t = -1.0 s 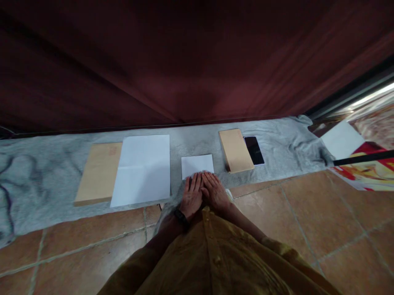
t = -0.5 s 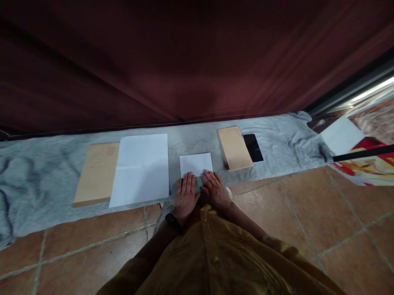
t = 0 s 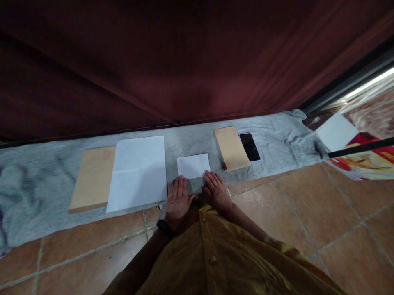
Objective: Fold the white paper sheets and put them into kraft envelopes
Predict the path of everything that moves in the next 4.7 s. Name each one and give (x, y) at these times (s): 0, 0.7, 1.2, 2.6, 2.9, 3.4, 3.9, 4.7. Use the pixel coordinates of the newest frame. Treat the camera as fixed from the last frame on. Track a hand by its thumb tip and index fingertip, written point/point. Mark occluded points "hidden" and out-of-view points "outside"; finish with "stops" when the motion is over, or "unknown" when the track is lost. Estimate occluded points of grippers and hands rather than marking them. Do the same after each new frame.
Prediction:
left hand: (192, 194)/(186, 179) (199, 192)/(200, 176) (197, 193)/(199, 177) (201, 192)/(203, 177) (202, 191)/(202, 177) (202, 192)/(203, 177) (196, 191)/(192, 176) (199, 191)/(198, 176)
right hand: (205, 189)/(203, 176) (204, 189)/(202, 177) (203, 188)/(201, 176) (204, 181)/(202, 171) (203, 173)/(202, 163) (203, 171)/(202, 160) (205, 173)/(203, 163) (201, 174)/(203, 163)

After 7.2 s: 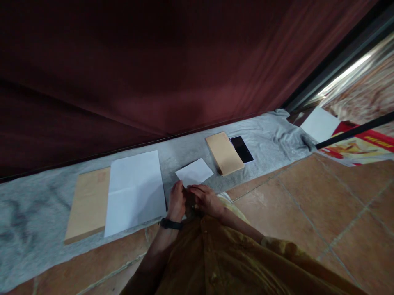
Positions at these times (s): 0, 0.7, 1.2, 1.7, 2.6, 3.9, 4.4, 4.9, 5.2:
left hand: (187, 182)/(188, 181) (184, 190)/(182, 184) (185, 187)/(183, 183) (189, 193)/(189, 185) (196, 204)/(189, 190) (198, 202)/(190, 189) (197, 203)/(190, 190) stops
right hand: (195, 199)/(187, 193) (202, 194)/(196, 187) (200, 195)/(195, 184) (199, 196)/(194, 186) (211, 194)/(207, 183) (182, 184)/(178, 176) (181, 182)/(178, 175) (196, 199)/(192, 188) (204, 197)/(200, 186)

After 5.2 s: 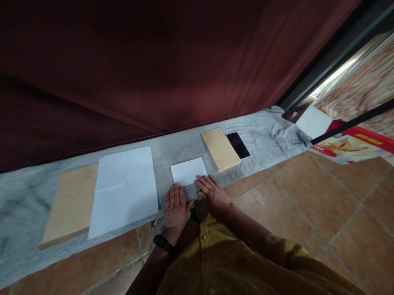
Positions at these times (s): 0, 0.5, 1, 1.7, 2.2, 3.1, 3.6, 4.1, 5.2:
left hand: (190, 201)/(181, 187) (189, 201)/(180, 187) (202, 197)/(196, 182) (191, 199)/(185, 184) (188, 200)/(184, 186) (184, 178)/(176, 166) (193, 194)/(191, 180) (191, 200)/(187, 184) (187, 203)/(182, 186)
right hand: (199, 194)/(195, 182) (205, 191)/(201, 180) (206, 191)/(201, 180) (202, 192)/(198, 180) (192, 197)/(188, 186) (194, 196)/(189, 185) (195, 196)/(189, 184) (202, 193)/(197, 182) (195, 195)/(189, 184)

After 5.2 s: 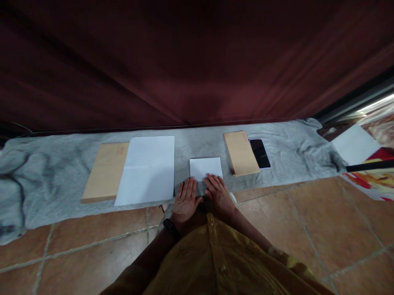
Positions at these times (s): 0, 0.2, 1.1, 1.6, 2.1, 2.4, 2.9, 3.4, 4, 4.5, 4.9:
left hand: (199, 197)/(197, 181) (199, 197)/(196, 181) (199, 187)/(202, 174) (200, 193)/(200, 181) (204, 197)/(201, 184) (205, 199)/(200, 184) (205, 198)/(199, 184) (200, 196)/(200, 181) (202, 180)/(200, 167) (200, 177)/(198, 164) (203, 177)/(198, 163)
right hand: (208, 192)/(204, 180) (209, 192)/(205, 180) (210, 192)/(206, 181) (196, 179)/(192, 172) (193, 174)/(190, 167) (193, 173)/(190, 165) (195, 175)/(191, 167) (207, 190)/(203, 178) (206, 191)/(203, 180) (208, 192)/(205, 180) (215, 191)/(212, 180)

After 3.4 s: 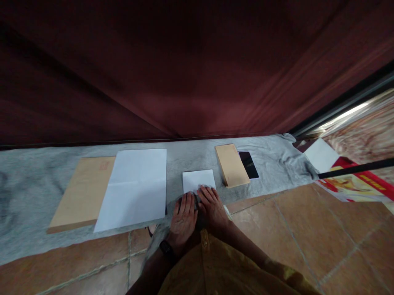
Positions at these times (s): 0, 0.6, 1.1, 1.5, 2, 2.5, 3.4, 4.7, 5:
left hand: (193, 212)/(194, 196) (195, 195)/(193, 181) (194, 191)/(191, 178) (197, 191)/(191, 177) (189, 196)/(191, 182) (197, 214)/(198, 198) (200, 213)/(197, 199) (206, 212)/(202, 193) (203, 215)/(202, 195)
right hand: (201, 205)/(197, 192) (200, 206)/(197, 194) (202, 206)/(199, 194) (209, 205)/(206, 194) (211, 205)/(207, 194) (205, 205)/(200, 194) (187, 186)/(183, 178) (208, 206)/(203, 195) (210, 207)/(206, 195)

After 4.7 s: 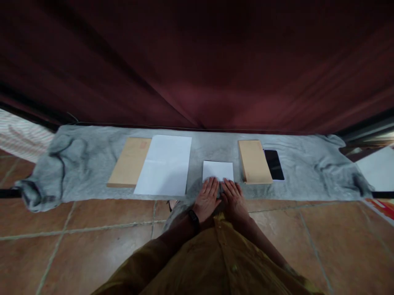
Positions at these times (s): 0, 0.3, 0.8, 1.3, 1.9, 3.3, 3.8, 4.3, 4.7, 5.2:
small folded white paper: (218, 171) (218, 171) (218, 171) (216, 171) (219, 174) (229, 172) (219, 169) (216, 168) stops
left hand: (221, 200)/(220, 182) (218, 202)/(220, 184) (211, 196)/(211, 181) (208, 164)/(205, 155) (209, 169)/(208, 164) (221, 174)/(220, 180) (214, 173)/(210, 175) (207, 169)/(207, 170) (206, 170)/(205, 165) (211, 195)/(212, 182)
right hand: (224, 195)/(220, 184) (226, 196)/(223, 185) (229, 195)/(227, 184) (230, 193)/(229, 181) (231, 191)/(231, 179) (222, 183)/(220, 186) (224, 190)/(221, 189) (224, 189)/(219, 185) (214, 193)/(211, 181) (215, 194)/(212, 181)

